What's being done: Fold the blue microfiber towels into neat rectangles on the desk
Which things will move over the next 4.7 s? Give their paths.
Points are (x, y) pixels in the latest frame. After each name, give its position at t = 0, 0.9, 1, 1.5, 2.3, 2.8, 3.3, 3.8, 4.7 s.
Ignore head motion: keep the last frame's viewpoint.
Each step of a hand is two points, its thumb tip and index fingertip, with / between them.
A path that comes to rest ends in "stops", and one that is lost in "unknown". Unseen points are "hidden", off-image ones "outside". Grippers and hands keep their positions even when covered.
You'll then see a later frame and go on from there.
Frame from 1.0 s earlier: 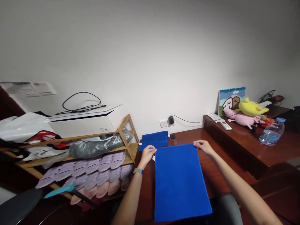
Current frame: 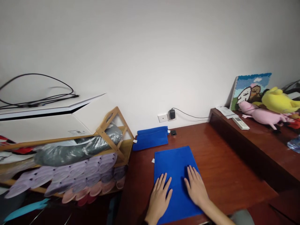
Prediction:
blue microfiber towel: (178, 179) (175, 191) (172, 191) (175, 192) (175, 188) (175, 187) (175, 187) stops
left hand: (169, 187)/(172, 175) (180, 192)/(180, 179) (181, 194)/(179, 180) (175, 192)/(176, 178) (189, 165)/(188, 157) (154, 164)/(152, 157) (187, 167)/(185, 158) (154, 172)/(151, 163) (180, 187)/(175, 174)
right hand: (186, 175)/(187, 165) (189, 188)/(193, 174) (190, 185)/(190, 171) (200, 168)/(197, 164) (190, 166)/(190, 157) (188, 163)/(189, 154) (189, 162)/(189, 154) (189, 162)/(190, 153) (194, 182)/(194, 170)

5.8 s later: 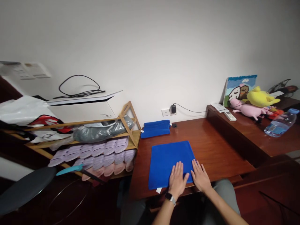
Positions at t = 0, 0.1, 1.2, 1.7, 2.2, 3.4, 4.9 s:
left hand: (185, 174)/(182, 162) (177, 174)/(172, 163) (189, 170)/(187, 159) (161, 171)/(156, 162) (158, 173)/(153, 164) (158, 161)/(154, 154) (158, 155)/(154, 149)
right hand: (191, 171)/(192, 161) (191, 171)/(192, 161) (192, 172)/(191, 162) (192, 172)/(192, 162) (188, 158)/(189, 151) (187, 155)/(188, 148) (184, 149)/(186, 143)

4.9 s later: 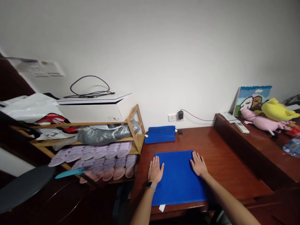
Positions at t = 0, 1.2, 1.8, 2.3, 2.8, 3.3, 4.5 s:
left hand: (163, 163)/(159, 156) (160, 158)/(158, 151) (166, 178)/(163, 167) (163, 186)/(161, 173) (178, 183)/(175, 170) (154, 189)/(150, 177) (188, 195)/(186, 180)
right hand: (191, 159)/(193, 152) (190, 157)/(192, 151) (190, 157)/(192, 151) (196, 175)/(197, 165) (196, 179)/(197, 169) (196, 179)/(197, 169) (200, 197)/(200, 183)

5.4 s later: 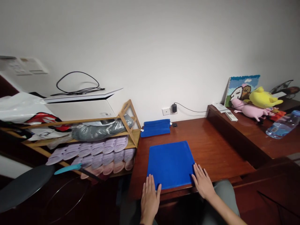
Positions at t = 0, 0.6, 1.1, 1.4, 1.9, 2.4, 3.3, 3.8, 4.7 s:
left hand: (159, 185)/(151, 175) (180, 175)/(176, 163) (169, 169)/(164, 160) (157, 170)/(151, 161) (161, 169)/(156, 160) (187, 162)/(185, 152) (166, 171)/(164, 159) (147, 175)/(142, 166) (180, 158)/(178, 149)
right hand: (191, 174)/(192, 164) (188, 167)/(190, 157) (188, 167)/(190, 157) (187, 167)/(190, 158) (184, 158)/(187, 151) stops

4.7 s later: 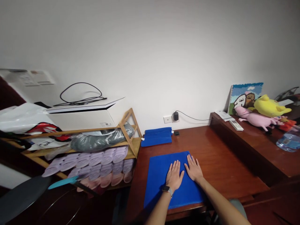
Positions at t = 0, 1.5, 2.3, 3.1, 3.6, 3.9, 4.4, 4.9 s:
blue microfiber towel: (172, 179) (173, 178) (171, 179) (174, 179) (170, 180) (189, 171) (196, 159) (201, 139)
left hand: (183, 171)/(181, 161) (167, 165)/(164, 157) (155, 162)/(152, 156) (140, 183)/(138, 174) (139, 181)/(136, 174) (140, 181)/(139, 174) (147, 170)/(146, 164) (146, 171)/(146, 165)

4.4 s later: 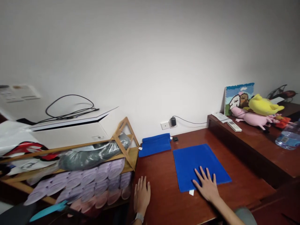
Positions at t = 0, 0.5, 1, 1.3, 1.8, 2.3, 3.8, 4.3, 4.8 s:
blue microfiber towel: (199, 166) (201, 143) stops
blue microfiber towel: (155, 147) (155, 147) (155, 147) (155, 147) (155, 151) (157, 156) (170, 217) (171, 184) outside
left hand: (148, 183)/(145, 177) (147, 184)/(146, 177) (147, 184)/(146, 178) (147, 184)/(146, 178) (146, 187)/(146, 179) (146, 188)/(146, 179) (128, 184)/(126, 185) unknown
right hand: (194, 178)/(196, 166) (198, 154)/(200, 147) (200, 150)/(201, 144) (185, 149)/(183, 146) (160, 157)/(162, 158) (166, 142)/(167, 140) (181, 163)/(178, 159) (259, 151)/(253, 140) outside

